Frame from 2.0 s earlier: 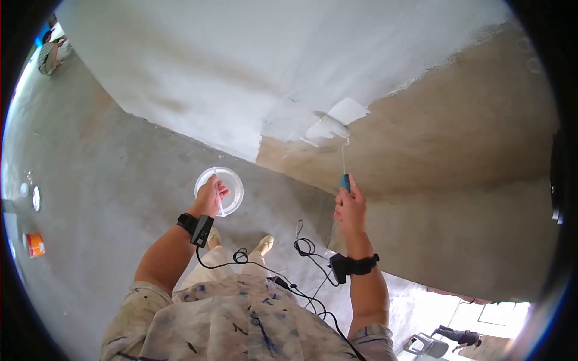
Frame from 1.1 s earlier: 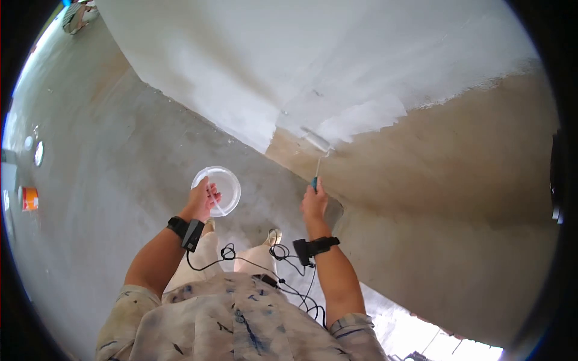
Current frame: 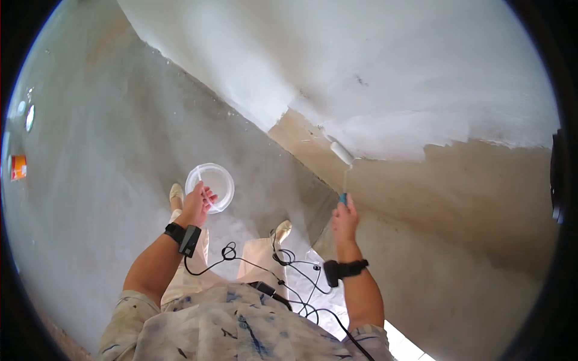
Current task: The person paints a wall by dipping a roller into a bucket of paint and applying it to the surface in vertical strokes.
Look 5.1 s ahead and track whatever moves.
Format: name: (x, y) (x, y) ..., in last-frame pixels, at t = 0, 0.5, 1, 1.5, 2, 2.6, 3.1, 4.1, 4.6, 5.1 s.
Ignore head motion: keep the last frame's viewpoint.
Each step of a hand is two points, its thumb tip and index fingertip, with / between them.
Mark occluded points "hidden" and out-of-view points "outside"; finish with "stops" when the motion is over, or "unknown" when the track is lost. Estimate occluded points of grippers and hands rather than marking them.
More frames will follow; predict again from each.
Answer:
small translucent white paint bucket: (210, 188) (211, 187) (205, 185) (201, 190) (197, 187) (193, 192) (199, 186) (204, 185) (211, 178) (204, 170)
paint roller with teal handle: (346, 172) (325, 164) (321, 156) (313, 149) (313, 130) (285, 136) (228, 200) (231, 205) (241, 188) (272, 148)
left hand: (202, 181)/(210, 189) (201, 183)/(210, 191) (200, 184)/(209, 190) (198, 186)/(208, 192) (193, 183)/(204, 189) (193, 186)/(203, 192) (199, 181)/(208, 187) (211, 177)/(219, 184) (217, 167)/(226, 175) (206, 166)/(216, 173)
right hand: (342, 204)/(348, 193) (327, 184)/(332, 177) (322, 184)/(330, 174) (316, 170)/(321, 162) (316, 169)/(329, 153) (283, 152)/(284, 146) (248, 230)/(243, 214) (245, 240)/(240, 221) (251, 233)/(249, 213) (261, 175)/(278, 163)

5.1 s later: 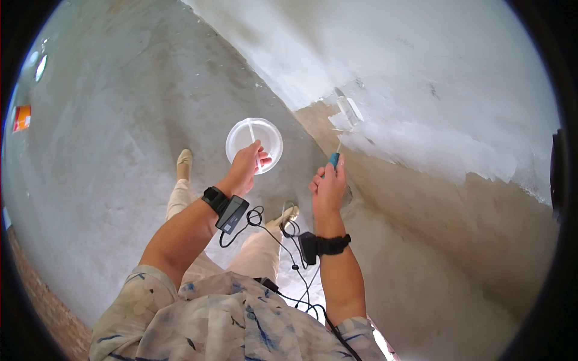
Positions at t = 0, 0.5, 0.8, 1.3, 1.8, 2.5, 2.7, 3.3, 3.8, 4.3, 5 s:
small translucent white paint bucket: (254, 145) (248, 161) (245, 162) (250, 157) (243, 166) (240, 164) (240, 165) (240, 168) (239, 168) (245, 166) (246, 168)
paint roller with teal handle: (342, 137) (315, 124) (326, 127) (370, 150) (315, 131) (312, 124) (328, 123) (298, 121) (315, 131) (312, 134) (346, 153)
left hand: (260, 141)/(267, 150) (247, 162)/(254, 169) (244, 164)/(249, 170) (245, 161)/(251, 168) (240, 174)/(248, 177) (243, 177)/(249, 180) (244, 176)/(251, 179) stops
right hand: (328, 165)/(342, 154) (309, 142)/(318, 136) (327, 147)/(331, 142) (372, 183)/(375, 174) (313, 150)/(319, 146) (316, 141)/(320, 137) (338, 145)/(341, 139) (298, 134)/(303, 130) (322, 149)/(324, 145) (313, 152)/(317, 148) (351, 184)/(354, 179)

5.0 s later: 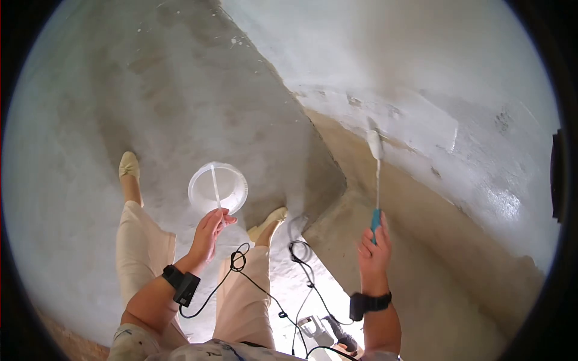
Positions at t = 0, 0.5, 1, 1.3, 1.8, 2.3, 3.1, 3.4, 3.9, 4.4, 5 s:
small translucent white paint bucket: (218, 190) (219, 192) (218, 189) (229, 187) (220, 192) (226, 185) (217, 186) (219, 183) (212, 188) (228, 202) (251, 248)
paint roller with teal handle: (378, 176) (326, 147) (361, 172) (387, 202) (325, 153) (320, 144) (314, 133) (298, 118) (303, 119) (383, 157) (385, 225)
left hand: (219, 212)/(230, 212) (218, 213)/(230, 214) (215, 211)/(226, 210) (218, 212)/(230, 211) (215, 212)/(228, 213) (214, 212)/(229, 212) (213, 212)/(227, 211) (213, 211)/(228, 211) (212, 212)/(225, 211) (210, 219)/(232, 217) (233, 252)/(248, 236)
right hand: (382, 229)/(382, 216) (324, 172)/(329, 165) (363, 212)/(365, 200) (383, 249)/(385, 237) (322, 172)/(327, 167) (318, 167)/(323, 160) (312, 158)/(318, 148) (295, 143)/(301, 135) (304, 142)/(308, 134) (377, 199)/(379, 182) (373, 245)/(378, 233)

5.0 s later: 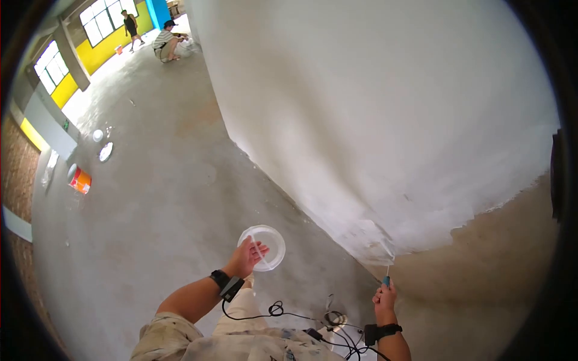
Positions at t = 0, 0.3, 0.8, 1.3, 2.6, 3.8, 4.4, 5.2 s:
small translucent white paint bucket: (262, 247) (262, 245) (228, 277) (211, 294) (349, 269) (418, 319) (422, 338) (403, 326)
paint roller with teal handle: (389, 264) (401, 270) (420, 291) (421, 296) (390, 285) (436, 331) (436, 350) (422, 351)
left hand: (250, 237)/(262, 244) (249, 233)/(258, 240) (207, 260)/(216, 266) (190, 274)/(195, 279) (353, 243)/(351, 254) (437, 290)/(436, 296) (443, 305)/(439, 321) (401, 290)/(396, 307)
right hand: (384, 285)/(389, 277) (394, 289)/(396, 287) (415, 308)/(415, 311) (415, 311)/(415, 314) (401, 328)/(409, 314) (417, 323)/(417, 316) (428, 331)/(426, 321) (415, 327)/(409, 318)

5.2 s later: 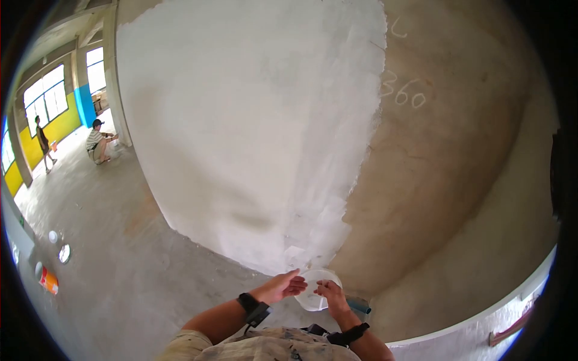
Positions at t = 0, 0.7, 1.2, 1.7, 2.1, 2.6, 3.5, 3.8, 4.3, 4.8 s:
small translucent white paint bucket: (317, 290) (281, 299) (303, 299) (319, 289) (319, 289) (319, 290) (321, 289) (322, 288) (324, 287) (321, 283)
paint roller with teal handle: (343, 300) (300, 307) (323, 307) (336, 295) (337, 291) (341, 297) (342, 297) (338, 299) (340, 298) (340, 291)
left hand: (298, 270)/(305, 281) (286, 278)/(293, 289) (306, 275)/(314, 284) (316, 263)/(327, 273) (318, 258)/(324, 272) (319, 257)/(325, 271) (323, 257)/(327, 271) (324, 257)/(329, 270) (328, 254)/(332, 268) (325, 251)/(328, 265)
right hand: (323, 287)/(319, 285) (309, 301)/(321, 294) (330, 317)/(340, 322) (351, 315)/(354, 308) (353, 316)/(357, 306) (356, 322)/(361, 311) (355, 326)/(360, 319) (353, 327)/(357, 321) (353, 327)/(356, 321) (350, 322)/(354, 316)

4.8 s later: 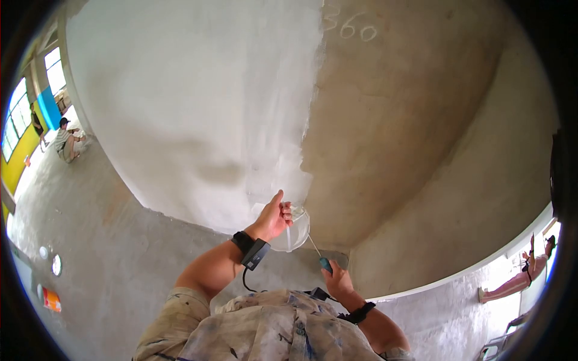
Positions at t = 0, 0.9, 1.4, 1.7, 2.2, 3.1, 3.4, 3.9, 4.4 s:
small translucent white paint bucket: (284, 227) (275, 224) (231, 237) (218, 241) (212, 238) (207, 242) (201, 242) (196, 243) (192, 246)
paint roller with teal handle: (309, 236) (344, 163) (336, 165) (321, 184) (331, 171) (321, 171) (315, 183) (342, 113) (366, 60)
left hand: (284, 191)/(289, 205) (263, 191)/(271, 204) (215, 209)/(223, 220) (196, 216)/(205, 226) (190, 213)/(199, 223) (186, 218)/(194, 228) (180, 217)/(188, 227) (176, 219)/(185, 228) (172, 220)/(181, 231)
right hand: (325, 269)/(329, 263) (347, 207)/(345, 205) (329, 201)/(330, 204) (316, 218)/(317, 219) (323, 205)/(322, 207) (315, 203)/(318, 202) (304, 214)/(311, 209) (332, 151)/(338, 140) (359, 92)/(366, 82)

